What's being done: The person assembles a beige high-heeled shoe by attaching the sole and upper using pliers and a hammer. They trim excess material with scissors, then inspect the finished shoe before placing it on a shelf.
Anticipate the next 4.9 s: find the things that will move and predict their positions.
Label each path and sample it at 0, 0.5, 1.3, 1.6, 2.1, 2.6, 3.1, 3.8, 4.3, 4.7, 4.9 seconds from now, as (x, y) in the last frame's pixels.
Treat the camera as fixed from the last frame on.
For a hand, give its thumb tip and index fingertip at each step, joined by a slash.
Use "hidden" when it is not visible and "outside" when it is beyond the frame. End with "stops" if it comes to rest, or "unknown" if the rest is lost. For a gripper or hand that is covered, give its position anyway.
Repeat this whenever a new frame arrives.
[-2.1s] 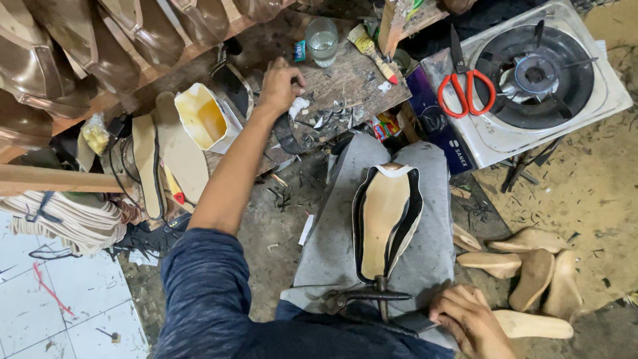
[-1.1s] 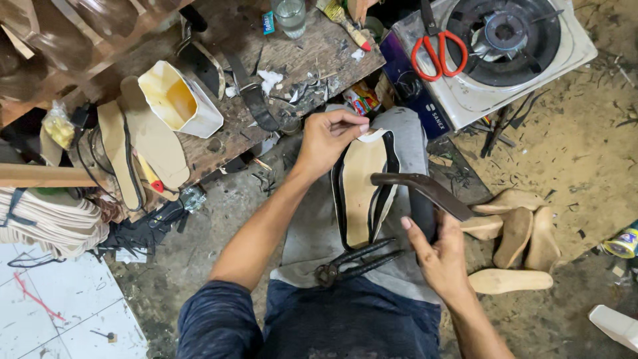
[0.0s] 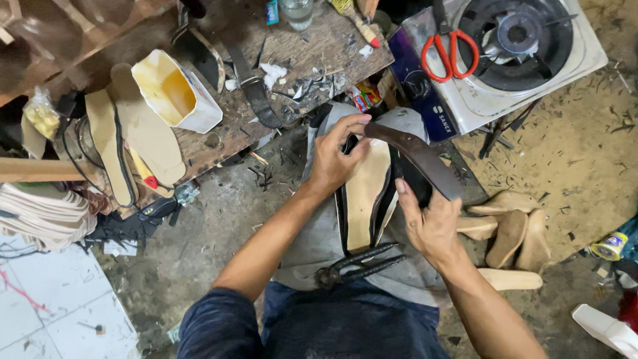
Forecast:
beige shoe on a last: (366, 191) (369, 192) (368, 192) (367, 193) (364, 193) (368, 201) (343, 180) (379, 146) (364, 133) (445, 131) (540, 62)
black-handled cobbler's hammer: (415, 168) (450, 177) (417, 151) (411, 152) (426, 145) (474, 110) (482, 132) stops
left hand: (364, 141)/(363, 115) (380, 159)/(361, 100) (377, 153)/(373, 135) (376, 153)/(373, 137) (377, 153)/(370, 133) (375, 184)/(374, 153) (327, 177)/(328, 106) (365, 153)/(362, 127) (337, 113)/(348, 100) (386, 150)/(389, 116) (362, 164)/(372, 142)
right hand: (399, 177)/(412, 151) (426, 176)/(436, 161) (403, 175)/(417, 154) (396, 175)/(408, 152) (414, 170)/(428, 145) (468, 128)/(484, 105) (418, 194)/(395, 171) (411, 266)/(430, 196) (403, 242)/(432, 195) (483, 179)/(474, 158) (578, 99)/(573, 88)

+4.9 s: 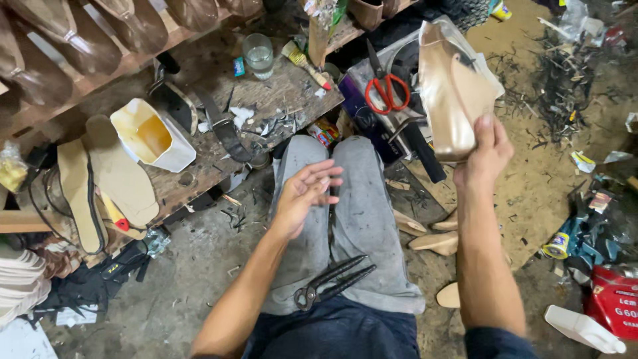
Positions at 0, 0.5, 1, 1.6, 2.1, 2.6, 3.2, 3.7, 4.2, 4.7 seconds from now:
beige shoe on a last: (454, 92) (477, 50) (466, 49) (335, 167) (342, 253) (343, 262) (342, 159) (334, 168) (325, 188) (331, 161)
black metal pincer pliers: (332, 283) (332, 283) (332, 283) (332, 283) (332, 283) (332, 283) (316, 291) (380, 229) (386, 222) (372, 177)
left hand: (327, 182)/(333, 163) (313, 191)/(317, 173) (311, 192)/(315, 173) (327, 166)/(319, 151) (324, 256)/(314, 227) (311, 246)/(319, 241) (339, 200)/(322, 148) (358, 168)/(357, 142) (350, 206)/(364, 179) (338, 168)/(355, 140)
right hand: (485, 115)/(481, 108) (506, 39)/(504, 41) (483, 60)/(491, 48) (383, 225)/(379, 198) (372, 245)/(377, 234) (374, 238)/(378, 237) (330, 281)/(330, 265) (374, 233)/(366, 228) (377, 240)/(379, 230) (369, 189)/(380, 183)

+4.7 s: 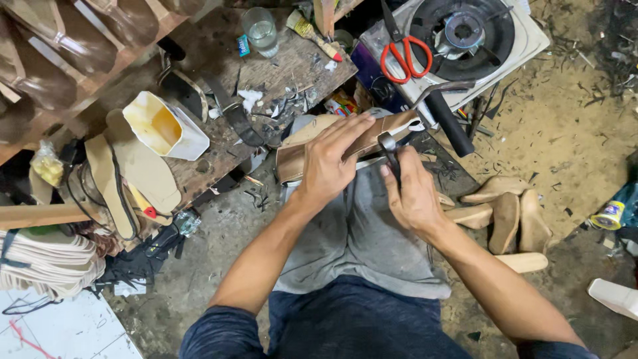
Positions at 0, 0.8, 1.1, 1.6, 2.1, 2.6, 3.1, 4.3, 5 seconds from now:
beige shoe on a last: (344, 143) (349, 151) (346, 150) (342, 150) (336, 138) (351, 158) (347, 144) (349, 141) (354, 179)
black metal pincer pliers: (391, 157) (407, 172) (406, 152) (388, 145) (387, 183) (350, 208) (332, 180) (337, 181) (330, 257)
left hand: (352, 149)/(368, 119) (386, 140)/(388, 119) (380, 154)/(387, 112) (376, 150)/(381, 111) (309, 144)/(277, 116) (308, 196)/(305, 171) (297, 176)/(293, 150) (308, 176)/(300, 143) (289, 182)/(286, 154)
right hand: (387, 170)/(398, 163) (398, 194)/(407, 183) (403, 171)/(408, 168) (393, 160)/(397, 155) (377, 188)/(375, 192) (344, 229)/(339, 216) (323, 196)/(333, 189) (333, 210)/(338, 190) (397, 163)/(394, 144)

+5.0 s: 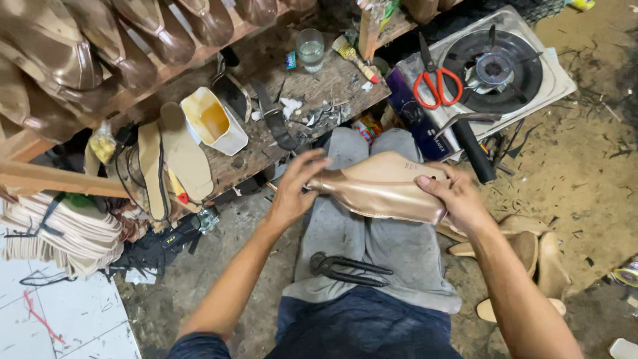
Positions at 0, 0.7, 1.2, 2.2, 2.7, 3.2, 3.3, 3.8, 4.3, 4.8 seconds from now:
beige shoe on a last: (381, 188) (379, 142) (398, 149) (541, 66) (511, 95) (363, 194) (358, 199) (402, 149) (394, 149) (398, 155)
black metal pincer pliers: (347, 269) (347, 269) (347, 269) (347, 269) (347, 269) (347, 269) (347, 269) (356, 254) (474, 149) (467, 141)
left hand: (319, 183)/(321, 156) (361, 174)/(367, 154) (364, 170)/(377, 154) (345, 167)/(356, 153) (348, 157)/(358, 145) (345, 174)/(345, 149) (354, 176)/(351, 147) (417, 144)/(420, 109) (417, 146)/(428, 116) (420, 155)/(430, 119)
right hand: (424, 178)/(423, 161) (422, 184)/(416, 181) (400, 183)/(415, 164) (554, 57)/(572, 41) (543, 99)/(540, 92) (405, 224)/(390, 221) (383, 241)/(379, 231) (363, 258)/(358, 248) (442, 155)/(463, 153) (451, 154)/(465, 147)

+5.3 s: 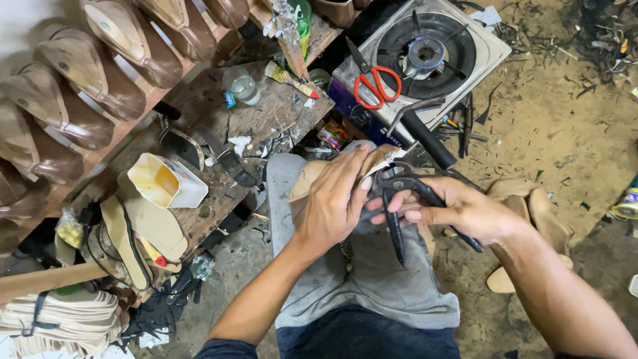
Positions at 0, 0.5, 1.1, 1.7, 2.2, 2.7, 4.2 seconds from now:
beige shoe on a last: (339, 179) (352, 177) (354, 174) (352, 176) (348, 172) (356, 170) (357, 177)
black metal pincer pliers: (411, 201) (412, 197) (425, 195) (423, 186) (418, 182) (419, 199) (396, 162)
left hand: (365, 178)/(364, 145) (373, 180)/(369, 141) (378, 175)/(392, 134) (380, 173)/(395, 134) (381, 168)/(392, 128) (379, 167)/(385, 126) (369, 167)/(379, 123)
right hand: (407, 218)/(392, 213) (405, 193)/(400, 210) (416, 192)/(406, 200) (412, 192)/(409, 196) (402, 183)/(407, 186) (414, 215)/(415, 208) (412, 185)/(414, 170)

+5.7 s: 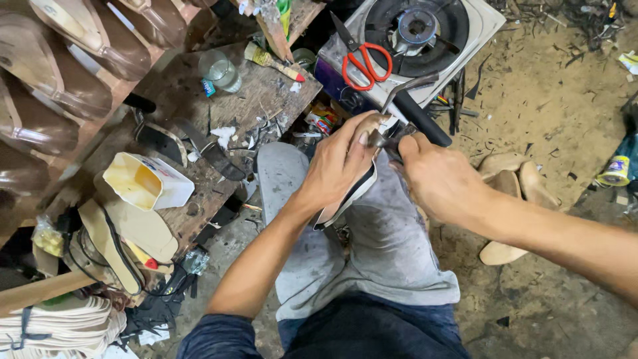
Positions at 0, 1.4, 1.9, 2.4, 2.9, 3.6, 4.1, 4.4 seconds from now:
beige shoe on a last: (351, 172) (351, 175) (348, 180) (335, 201) (336, 205) (340, 218) (344, 212) (339, 218)
black-handled cobbler's hammer: (415, 112) (415, 112) (415, 112) (407, 106) (399, 137) (346, 176) (381, 208) (385, 212)
black metal pincer pliers: (394, 142) (384, 145) (381, 159) (383, 291) stops
left hand: (361, 136)/(369, 113) (363, 135)/(374, 117) (362, 141)/(372, 128) (319, 146)/(340, 138) (334, 168)/(341, 148) (340, 174)/(337, 148) (347, 175)/(342, 147) (301, 165)/(340, 144)
right hand: (406, 170)/(414, 157) (400, 164)/(401, 149) (389, 173)/(402, 160) (414, 117)/(420, 106) (395, 162)/(407, 151) (361, 191)/(362, 182) (367, 210)/(370, 194) (370, 224)/(369, 206)

